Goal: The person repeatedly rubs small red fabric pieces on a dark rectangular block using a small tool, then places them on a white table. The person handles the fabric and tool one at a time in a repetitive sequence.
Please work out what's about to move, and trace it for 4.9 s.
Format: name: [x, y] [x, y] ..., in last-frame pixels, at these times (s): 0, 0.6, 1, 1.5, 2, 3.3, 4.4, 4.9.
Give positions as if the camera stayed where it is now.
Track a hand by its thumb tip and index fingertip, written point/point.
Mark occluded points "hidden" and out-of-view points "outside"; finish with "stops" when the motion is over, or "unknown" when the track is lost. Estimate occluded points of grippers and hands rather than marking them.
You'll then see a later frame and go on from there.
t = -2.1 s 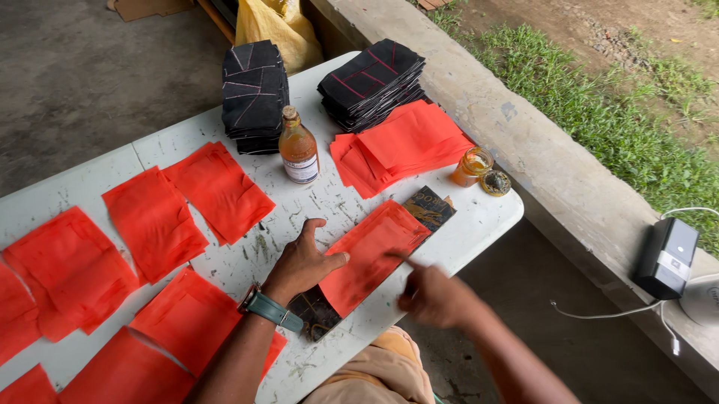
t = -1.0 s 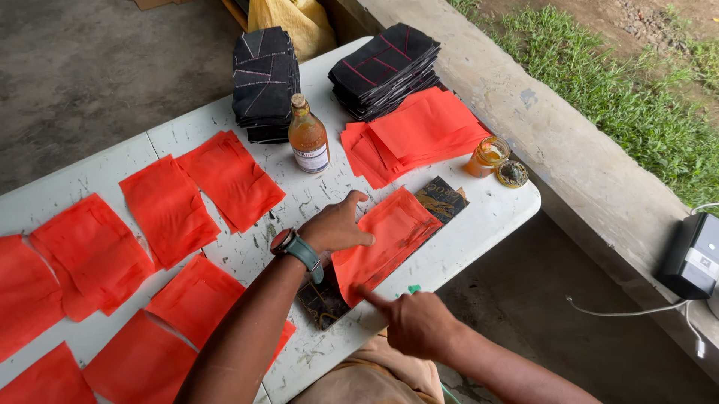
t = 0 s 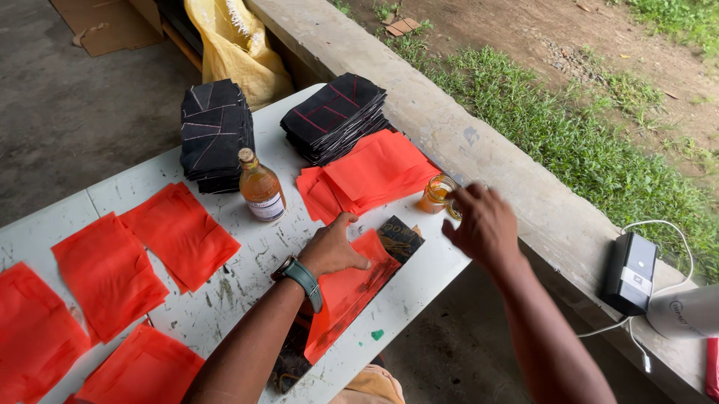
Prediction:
red rectangular fabric piece: [353, 287] [359, 287] [323, 293] [348, 268] [376, 226] [332, 248] [346, 242] [334, 243]
left hand: [365, 267]/[352, 217] [355, 252]/[365, 221] [351, 265]/[348, 230] [343, 276]/[340, 230] [369, 222]/[341, 187] [301, 223]/[277, 212] [319, 223]/[299, 205] [303, 218]/[282, 207]
right hand: [447, 222]/[448, 201] [452, 202]/[447, 196] [429, 246]/[413, 198] [394, 268]/[383, 203] [461, 243]/[477, 188] [410, 297]/[392, 244] [449, 292]/[444, 241] [406, 310]/[388, 253]

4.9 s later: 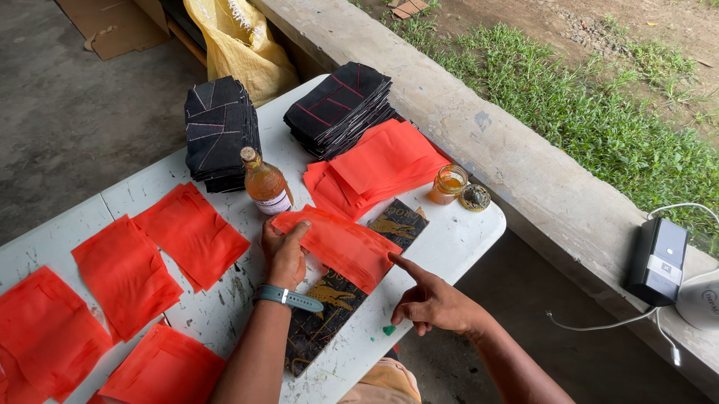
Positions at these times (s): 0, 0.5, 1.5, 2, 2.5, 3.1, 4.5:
red rectangular fabric piece: [339, 246] [340, 245] [341, 240] [341, 244] [341, 237] [339, 238] [257, 277]
left hand: [307, 222]/[286, 211] [308, 222]/[286, 213] [310, 226]/[290, 214] [310, 226]/[290, 214] [310, 225]/[289, 213] [309, 224]/[288, 211] [326, 249]/[289, 201]
right hand: [410, 315]/[393, 255] [391, 328]/[373, 268] [422, 285]/[393, 245] [466, 195]/[458, 183] [422, 240]/[399, 236] [406, 296]/[387, 255] [434, 239]/[430, 195]

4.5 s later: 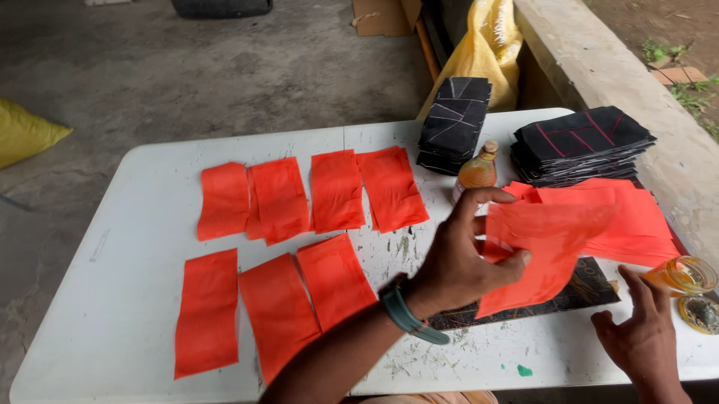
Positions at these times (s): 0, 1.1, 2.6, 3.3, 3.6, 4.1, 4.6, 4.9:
red rectangular fabric piece: [541, 249] [263, 328] [274, 300] [285, 270] stops
red rectangular fabric piece: [612, 210] [612, 210] [612, 210] [612, 210] [612, 210] [612, 210] [596, 227] [603, 230]
left hand: [527, 259]/[512, 198] [258, 287]/[236, 256] [287, 296]/[248, 236] [321, 269]/[299, 224] [467, 337]/[468, 269] [515, 309]/[490, 254] [558, 228]/[554, 197] [597, 246]/[598, 224]
right hand: [601, 313]/[625, 265] [465, 273]/[492, 222] [499, 308]/[526, 263] [545, 235]/[579, 195] [574, 214]/[597, 184] [564, 232]/[596, 193] [566, 343]/[640, 298] [680, 303]/[684, 260]

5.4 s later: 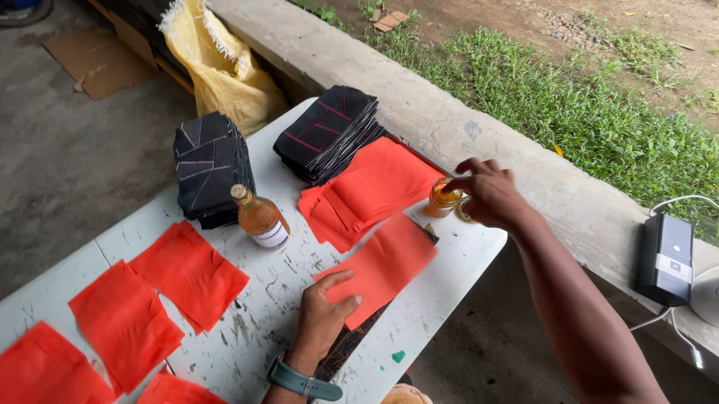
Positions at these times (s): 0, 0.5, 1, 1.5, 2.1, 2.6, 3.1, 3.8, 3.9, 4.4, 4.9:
red rectangular fabric piece: [377, 267] [354, 289] [342, 305] [349, 301] [340, 308] [340, 305] [337, 309] [356, 296] stops
left hand: [360, 295]/[353, 271] [340, 323]/[328, 298] [333, 342]/[318, 316] [324, 329]/[306, 298] [317, 331]/[293, 287] [314, 331]/[293, 286] [311, 336]/[293, 291] [329, 320]/[305, 285] [332, 321]/[307, 284] [326, 329]/[304, 282] [326, 320]/[304, 280]
right hand: [475, 208]/[446, 194] [485, 225]/[465, 192] [424, 333]/[404, 270] outside/[350, 325] [413, 319]/[400, 261] [388, 369]/[355, 308] [426, 304]/[392, 261] [453, 206]/[445, 191] [451, 206]/[443, 195] [427, 317]/[413, 258] [377, 400]/[342, 340]

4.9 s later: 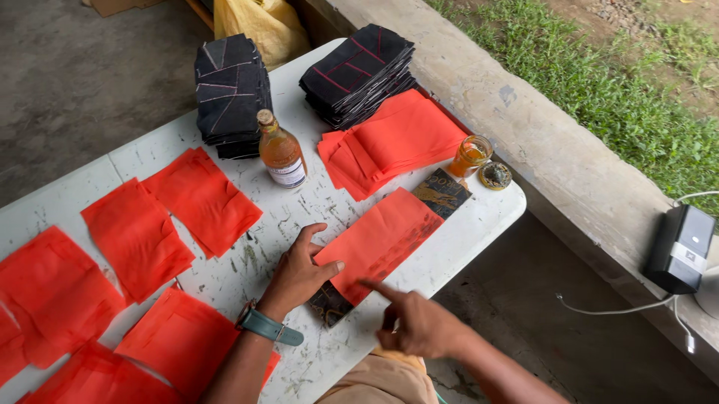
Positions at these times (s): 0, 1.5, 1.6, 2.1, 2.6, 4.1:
red rectangular fabric piece: [379, 244] [401, 241] [400, 241] [393, 246] [381, 251] [381, 207]
left hand: [339, 264]/[320, 223] [407, 208]/[394, 198] [407, 205]/[400, 202] [411, 216]/[405, 198] [421, 231]/[416, 224] [352, 179]/[343, 172]
right hand: [384, 342]/[354, 284] [486, 211]/[487, 185] [497, 184]/[483, 156] [504, 175]/[476, 156] [474, 231]/[450, 174] [496, 219]/[485, 164]

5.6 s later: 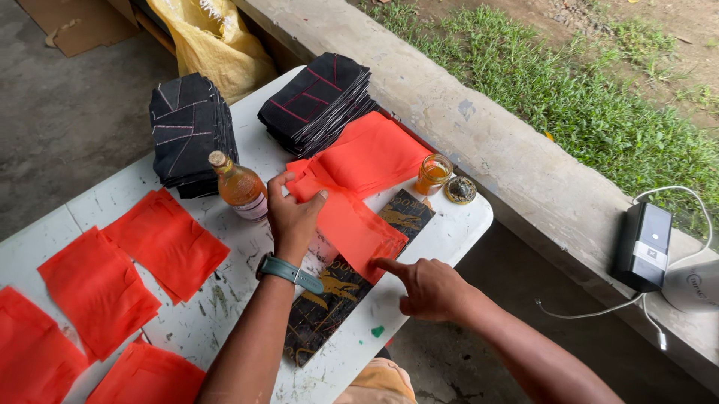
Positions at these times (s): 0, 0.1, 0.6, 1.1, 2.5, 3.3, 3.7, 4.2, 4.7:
red rectangular fabric piece: [351, 224] [350, 222] [353, 226] [342, 216] [345, 264] [336, 276] [335, 280] [333, 281] [349, 275]
left hand: [325, 193]/[295, 176] [322, 195]/[296, 173] [321, 205]/[311, 173] [326, 234]/[326, 221] [328, 300]/[313, 277] [305, 320]/[277, 283] [301, 317]/[273, 280] [301, 320]/[272, 281] [320, 308]/[288, 273]
right hand: [407, 309]/[373, 268] [414, 305]/[378, 268] [415, 273]/[406, 239] [436, 252]/[431, 198] [465, 287]/[438, 212] [384, 361]/[347, 291] [364, 360]/[336, 298] [409, 296]/[379, 254] [454, 188]/[449, 167]

